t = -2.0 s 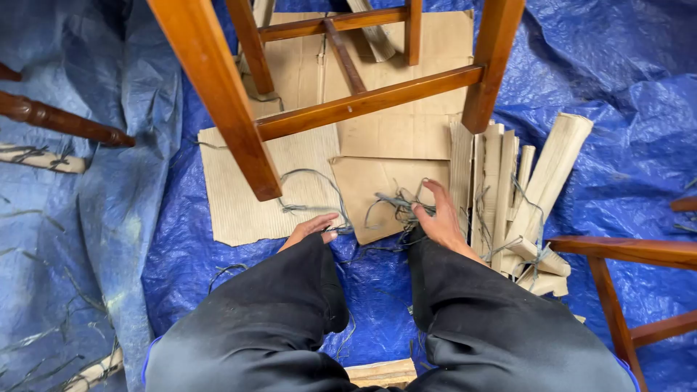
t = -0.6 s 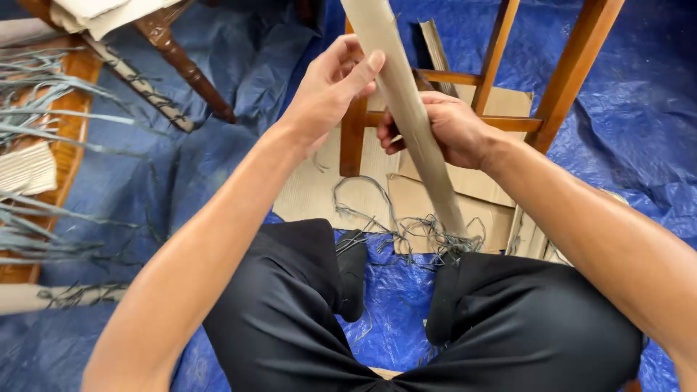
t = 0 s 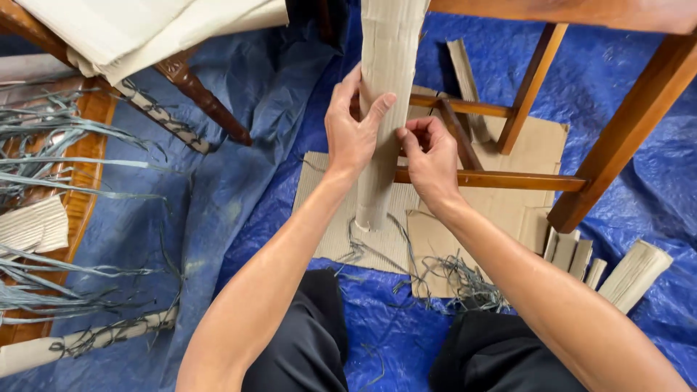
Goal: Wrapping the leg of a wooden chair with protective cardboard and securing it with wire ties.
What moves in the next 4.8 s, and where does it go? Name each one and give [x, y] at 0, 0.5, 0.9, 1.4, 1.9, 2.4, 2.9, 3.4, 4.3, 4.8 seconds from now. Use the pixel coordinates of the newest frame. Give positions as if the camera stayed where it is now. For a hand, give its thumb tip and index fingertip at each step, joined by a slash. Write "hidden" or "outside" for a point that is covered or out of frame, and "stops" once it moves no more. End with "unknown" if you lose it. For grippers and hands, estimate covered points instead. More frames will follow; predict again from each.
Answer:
long folded cardboard strip: [383, 109] [387, 120] [386, 135] [379, 103] [384, 112] [388, 93] [394, 77] [391, 77] [392, 81] [384, 84]
long frayed grey-blue tie: [396, 224] [396, 224] [396, 224] [392, 213] [394, 198] [413, 178] [468, 24] [428, 53] [412, 22] outside
left hand: [396, 99]/[365, 65] [386, 112]/[369, 68] [387, 113]/[373, 75] [379, 102]/[363, 59] [382, 106]/[366, 61] [383, 113]/[365, 77] [394, 86]/[373, 46] [399, 82]/[373, 47] outside/[398, 8] outside
right hand: [401, 134]/[402, 131] [409, 102]/[413, 102] [408, 231]/[410, 227] [401, 227]/[407, 225] [408, 204]/[402, 208] [433, 181]/[430, 192] [481, 37]/[476, 44] [427, 8]/[412, 36] [401, 4]/[407, 24] [389, 11]/[423, 33]

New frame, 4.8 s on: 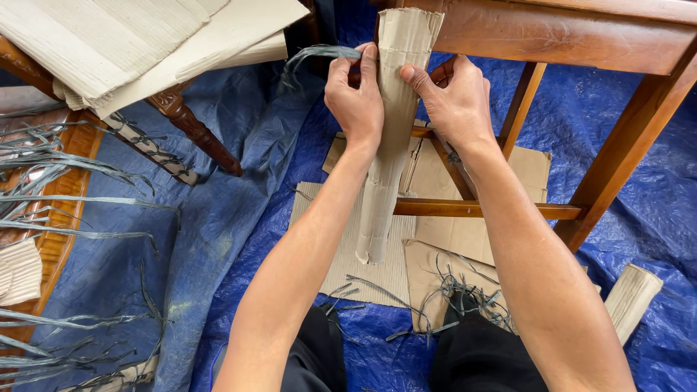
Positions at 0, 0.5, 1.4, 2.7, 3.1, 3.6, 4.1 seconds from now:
long frayed grey-blue tie: [351, 53] [378, 82] [387, 65] [423, 62] [419, 80] [423, 78] [426, 68]
left hand: [372, 50]/[373, 53] [404, 73]/[402, 64] [397, 78]/[395, 67] [392, 81]/[402, 59] [401, 73]/[389, 76] [413, 58]/[407, 82] [405, 51]/[413, 55]
right hand: [398, 69]/[431, 86] [417, 71]/[430, 76] [407, 66]/[409, 58] [410, 69]/[403, 67] [409, 75]/[416, 69] [412, 66]/[424, 74] [417, 65]/[423, 70]

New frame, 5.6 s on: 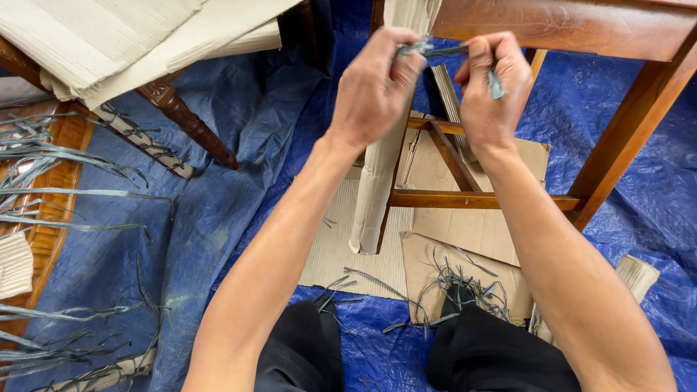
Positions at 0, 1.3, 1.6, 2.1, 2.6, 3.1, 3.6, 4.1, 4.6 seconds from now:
long frayed grey-blue tie: [430, 50] [408, 53] [405, 54] [411, 52] [413, 48] [409, 53] [407, 52] [404, 56] [398, 55]
left hand: [422, 56]/[416, 42] [382, 53]/[378, 59] [383, 52]/[376, 59] [409, 63]/[410, 50] [403, 55]/[399, 59] [396, 54]/[392, 50] [382, 44]/[373, 50] [377, 60]/[370, 63] [390, 56]/[387, 51]
right hand: [472, 39]/[466, 54] [426, 44]/[424, 47] [422, 42]/[423, 45] [416, 40]/[421, 39] [438, 54]/[445, 44] [423, 54]/[428, 59] [435, 60]/[431, 80] [440, 35]/[432, 36] [396, 35]/[405, 44]

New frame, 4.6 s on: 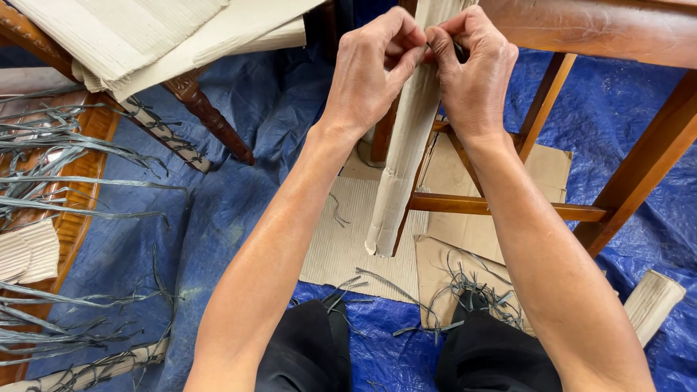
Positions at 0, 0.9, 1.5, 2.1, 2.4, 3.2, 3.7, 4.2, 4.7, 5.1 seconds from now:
left hand: [419, 52]/[417, 46] [436, 35]/[402, 24] [435, 69]/[427, 36] [424, 50]/[426, 46] [430, 59]/[437, 45] [432, 58]/[425, 57] [432, 43]/[433, 47] [413, 32]/[412, 36] [415, 33]/[414, 34] [403, 19]/[419, 33]
right hand: [427, 30]/[435, 39] [410, 61]/[424, 47] [431, 45]/[426, 44] [440, 36]/[432, 37] [440, 46]/[436, 46] [442, 49]/[452, 52] [438, 54]/[453, 54] [436, 84]/[445, 62] [442, 83]/[446, 63] [435, 83]/[454, 62]

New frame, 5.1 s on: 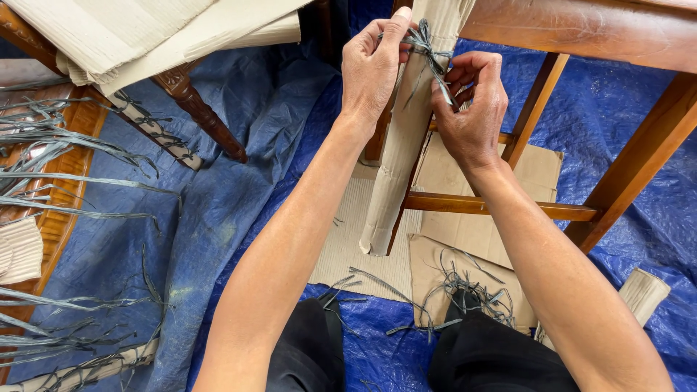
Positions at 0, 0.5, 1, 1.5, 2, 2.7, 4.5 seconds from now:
long frayed grey-blue tie: [425, 47] [426, 44] [427, 50] [453, 72] stops
short grey-blue tie: [382, 282] [382, 282] [382, 282] [382, 282] [382, 282] [384, 255] [437, 94]
left hand: [404, 18]/[420, 33] [394, 17]/[414, 33] [419, 29]/[421, 32] [397, 81]/[401, 80] [341, 230]/[339, 220] [349, 252]/[349, 243] unknown
right hand: [435, 84]/[455, 63] [443, 86]/[453, 70] [435, 85]/[431, 67] [435, 141]/[444, 139] [425, 258]/[433, 257] [397, 275]/[402, 277] [477, 132]/[473, 140]

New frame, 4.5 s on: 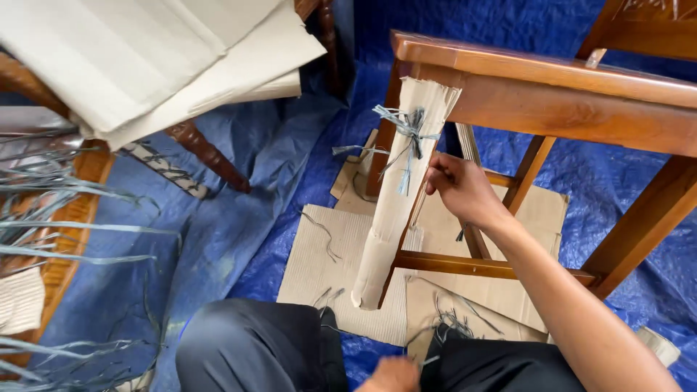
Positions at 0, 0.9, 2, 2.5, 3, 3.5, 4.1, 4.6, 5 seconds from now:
short grey-blue tie: [376, 151] [379, 183] [405, 199] [406, 204] [409, 199] [418, 191] [416, 198] [420, 191] [415, 182]
right hand: [428, 178]/[424, 185] [454, 176]/[444, 171] [415, 173]/[410, 169] [412, 180]/[402, 174] [409, 181]/[406, 182] [423, 169]/[416, 172] [420, 171]/[418, 172] [428, 176]/[432, 177] [440, 173]/[445, 177]

